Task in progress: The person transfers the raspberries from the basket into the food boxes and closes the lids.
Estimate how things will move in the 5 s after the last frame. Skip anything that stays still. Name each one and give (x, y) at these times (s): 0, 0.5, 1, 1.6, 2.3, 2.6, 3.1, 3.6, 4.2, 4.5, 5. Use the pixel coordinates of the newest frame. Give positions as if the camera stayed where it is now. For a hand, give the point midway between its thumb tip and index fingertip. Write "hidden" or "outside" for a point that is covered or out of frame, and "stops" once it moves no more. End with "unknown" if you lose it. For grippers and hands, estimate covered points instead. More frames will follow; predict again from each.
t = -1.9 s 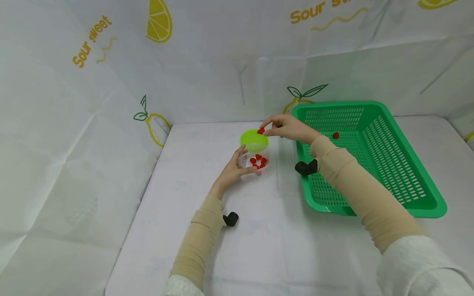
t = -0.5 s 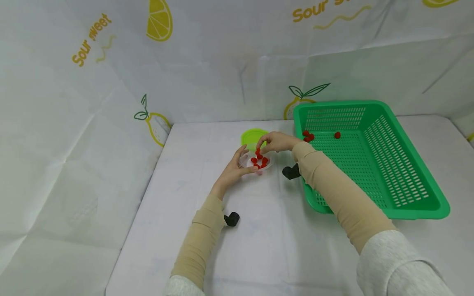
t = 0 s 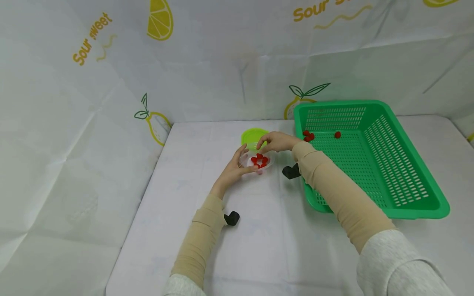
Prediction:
right hand: (265, 151) (264, 151) (263, 140) (285, 120) (313, 124) (313, 129) (311, 136) (313, 140) (314, 143) (315, 142) (318, 133)

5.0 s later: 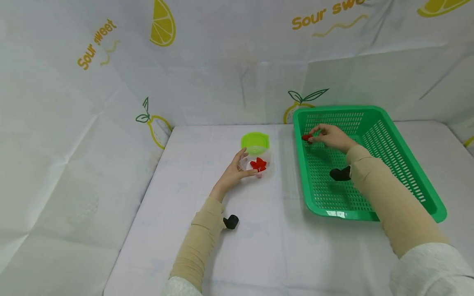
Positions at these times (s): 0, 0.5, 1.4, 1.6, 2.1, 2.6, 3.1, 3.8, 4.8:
red raspberry: (310, 141) (307, 125) (274, 127) (267, 130) (253, 142) (252, 151) (255, 154) (252, 161) hidden
right hand: (316, 137) (315, 126) (281, 127) (273, 130) (259, 142) (258, 151) (259, 152) (259, 152) (286, 127)

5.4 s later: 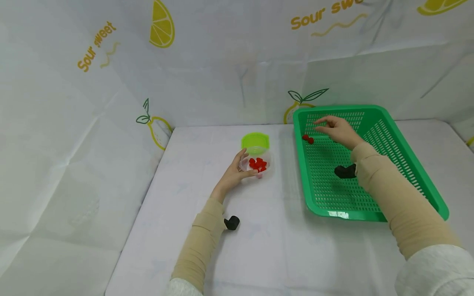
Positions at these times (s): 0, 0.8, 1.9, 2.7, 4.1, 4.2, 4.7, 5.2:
red raspberry: hidden hidden (337, 142) (336, 143) (295, 116) (288, 116) (259, 128) (249, 141)
right hand: (322, 125) (338, 134) (345, 137) (343, 138) (301, 117) (294, 117) (265, 128) (254, 142)

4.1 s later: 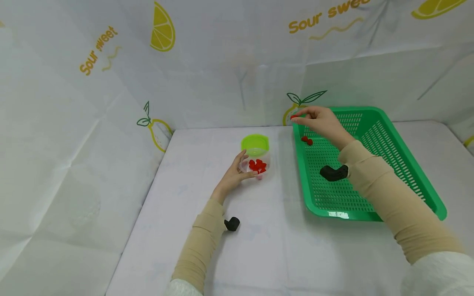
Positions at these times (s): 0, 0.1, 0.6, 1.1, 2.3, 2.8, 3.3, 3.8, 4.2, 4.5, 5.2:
red raspberry: (293, 118) (287, 118) (258, 130) (248, 143) (256, 160) hidden hidden hidden hidden hidden hidden
right hand: (299, 118) (292, 119) (264, 129) (253, 143) (261, 154) (260, 153) (262, 142) (284, 125) (302, 121) (311, 126) (309, 134)

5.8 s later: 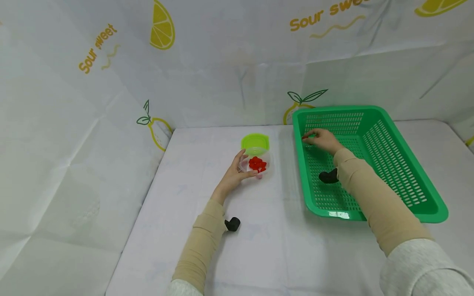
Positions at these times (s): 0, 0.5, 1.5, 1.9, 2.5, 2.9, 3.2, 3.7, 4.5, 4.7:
red raspberry: (309, 140) (309, 140) (306, 145) (308, 141) (305, 130) (288, 127) (271, 129) (254, 138) (257, 151) (257, 154)
right hand: (310, 138) (315, 139) (314, 144) (315, 139) (313, 130) (296, 127) (279, 129) (260, 138) (263, 152) (265, 155)

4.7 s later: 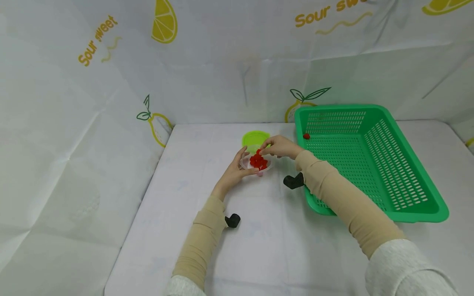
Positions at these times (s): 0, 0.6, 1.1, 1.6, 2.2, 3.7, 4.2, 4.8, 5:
red raspberry: (307, 136) (307, 136) (307, 136) (307, 136) (307, 136) (307, 137) (305, 132) (306, 122) (297, 119)
right hand: (266, 153) (267, 153) (267, 144) (296, 117) (312, 121) (313, 137) (312, 133) (312, 123) (303, 122)

